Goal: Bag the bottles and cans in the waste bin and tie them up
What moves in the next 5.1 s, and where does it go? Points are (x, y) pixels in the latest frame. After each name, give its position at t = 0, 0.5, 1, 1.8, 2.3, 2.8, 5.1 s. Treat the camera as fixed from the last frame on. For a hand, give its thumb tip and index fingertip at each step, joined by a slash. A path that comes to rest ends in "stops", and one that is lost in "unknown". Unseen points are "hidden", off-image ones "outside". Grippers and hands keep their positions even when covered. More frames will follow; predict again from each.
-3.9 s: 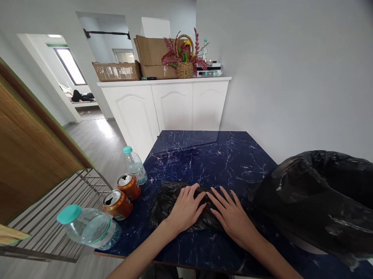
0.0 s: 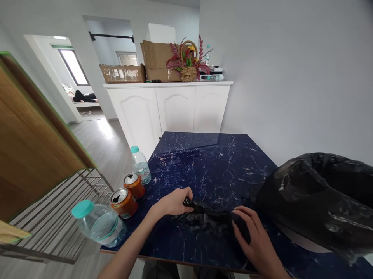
folded black plastic bag: (210, 219) (248, 156) (263, 167) (262, 177) stops
mauve waste bin: (318, 219) (318, 219) (318, 219) (318, 219) (318, 219) hidden (252, 211)
black bin liner bag: (319, 198) (319, 198) (319, 198) (319, 198) (319, 198) (319, 198) (260, 191)
left hand: (192, 210)/(192, 201) (240, 153)/(235, 146) (256, 169)/(265, 163) (206, 213)/(208, 195) (174, 246)/(179, 222) (182, 256)/(182, 224) (180, 252)/(180, 225)
right hand: (233, 226)/(230, 212) (238, 223)/(233, 210) (240, 220)/(233, 207) (241, 228)/(236, 221) (245, 234)/(241, 229) (249, 239)/(244, 230) (284, 211)/(282, 189)

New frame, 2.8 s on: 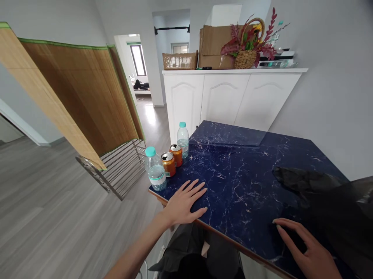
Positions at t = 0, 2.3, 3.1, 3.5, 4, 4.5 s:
mauve waste bin: hidden (294, 204) (259, 193) stops
black bin liner bag: (353, 217) (314, 186) (276, 173) stops
clear bottle with teal cap: (156, 170) (156, 170) (156, 170) (156, 172) (227, 126) (259, 152)
left hand: (206, 212)/(209, 190) (205, 209)/(208, 190) (146, 171)/(143, 160) (158, 162)/(153, 156) unknown
right hand: (278, 230)/(274, 223) (346, 215)/(350, 195) (286, 223)/(278, 215) (281, 225)/(274, 216) (281, 225)/(273, 216) (282, 224)/(271, 215)

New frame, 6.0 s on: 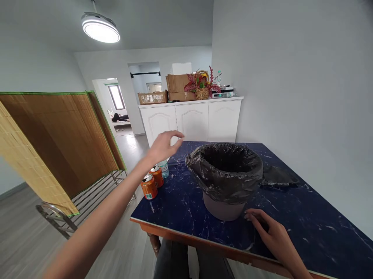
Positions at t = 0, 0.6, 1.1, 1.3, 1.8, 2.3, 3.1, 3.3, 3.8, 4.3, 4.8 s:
clear bottle with teal cap: (163, 167) (163, 167) (163, 167) (163, 167) (163, 167) (168, 132) (225, 166) stops
orange soda can: (149, 187) (150, 188) (204, 139) (229, 155) (230, 171) (230, 171) hidden hidden hidden hidden hidden
orange soda can: (157, 177) (157, 177) (157, 177) (157, 177) (157, 177) (157, 177) (157, 177) (157, 177) (173, 140) (214, 161) (214, 161)
left hand: (183, 140)/(185, 140) (159, 185)/(147, 185) (212, 141)/(196, 127) (244, 159)/(226, 139) (167, 142)/(163, 135) (167, 126)/(163, 118) (179, 133)/(181, 129) (168, 156)/(163, 152) (176, 140)/(168, 128) (208, 146)/(212, 130) (206, 177)/(209, 165)
right hand: (250, 216)/(246, 213) (250, 217)/(245, 213) (250, 216)/(245, 213) (250, 215)/(244, 212) (250, 216)/(245, 213) (250, 215)/(245, 212) (250, 216)/(246, 213) (250, 216)/(245, 213) (250, 215)/(245, 211) (250, 215)/(244, 212) (269, 179)/(258, 177)

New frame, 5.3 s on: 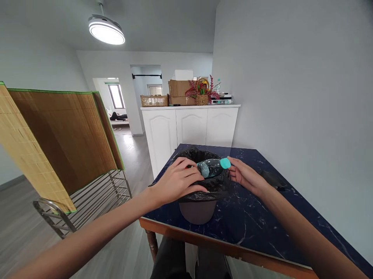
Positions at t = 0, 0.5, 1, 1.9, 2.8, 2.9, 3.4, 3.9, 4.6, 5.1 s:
mauve waste bin: (199, 198) (188, 204) stops
black bin liner bag: (207, 178) (197, 180) (199, 154) (196, 165) (196, 158) (197, 158) (195, 160) (197, 165) stops
left hand: (207, 194)/(206, 182) (168, 164)/(176, 179) (167, 139)/(155, 135) (128, 170)/(122, 152) (165, 142)/(178, 143) (164, 139)/(177, 139) (174, 135)/(177, 134) (200, 143)/(197, 138) (209, 146)/(209, 148) (194, 137)/(194, 147)
right hand: (227, 157)/(226, 161) (224, 153)/(226, 152) (235, 133)/(241, 122) (269, 171)/(267, 160) (232, 140)/(225, 138) (235, 134)/(226, 135) (209, 122)/(213, 137) (198, 134)/(206, 146) (208, 136)/(212, 143) (201, 137)/(206, 145)

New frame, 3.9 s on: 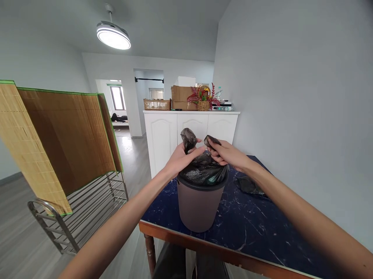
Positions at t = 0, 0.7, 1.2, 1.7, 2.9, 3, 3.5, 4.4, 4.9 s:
left hand: (206, 147)/(202, 143) (214, 150)/(213, 153) (201, 142)/(200, 151) (209, 156)/(203, 154) (208, 158)/(208, 167) (202, 148)/(205, 156) (209, 152)/(206, 147) (206, 144)/(203, 151) (207, 151)/(199, 164)
right hand: (204, 139)/(211, 151) (213, 141)/(217, 148) (207, 142)/(211, 150) (203, 166)/(205, 158) (208, 135)/(209, 152) (212, 131)/(215, 147) (217, 127)/(211, 139) (204, 150)/(211, 160) (208, 149)/(214, 152)

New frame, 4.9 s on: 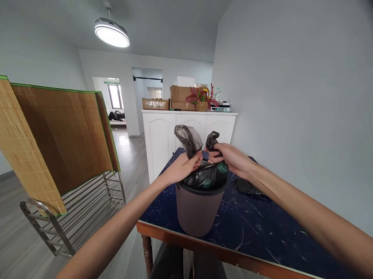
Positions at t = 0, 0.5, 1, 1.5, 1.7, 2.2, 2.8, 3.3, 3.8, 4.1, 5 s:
mauve waste bin: (199, 207) (199, 207) (199, 207) (199, 207) (199, 207) (199, 207) (199, 207) (199, 207) (192, 203) (191, 200) (201, 184)
black bin liner bag: (204, 173) (208, 175) (214, 179) (208, 176) (206, 175) (205, 176) (200, 176) (197, 174) (199, 164) (234, 139) (271, 192)
left hand: (206, 151)/(198, 164) (203, 158)/(197, 169) (211, 166)/(208, 171) (205, 159)/(205, 170) (203, 155)/(203, 167) (202, 150)/(208, 173) (205, 150)/(201, 160) (208, 150)/(202, 158) (184, 152)/(181, 148) (177, 172)/(176, 162) (197, 184)/(189, 176)
right hand: (207, 150)/(213, 153) (206, 154)/(217, 157) (191, 155)/(198, 165) (210, 138)/(211, 157) (206, 148)/(206, 167) (217, 153)/(212, 157) (214, 170)/(203, 162) (211, 170)/(212, 162) (207, 145)/(209, 147) (268, 106)/(266, 114) unknown

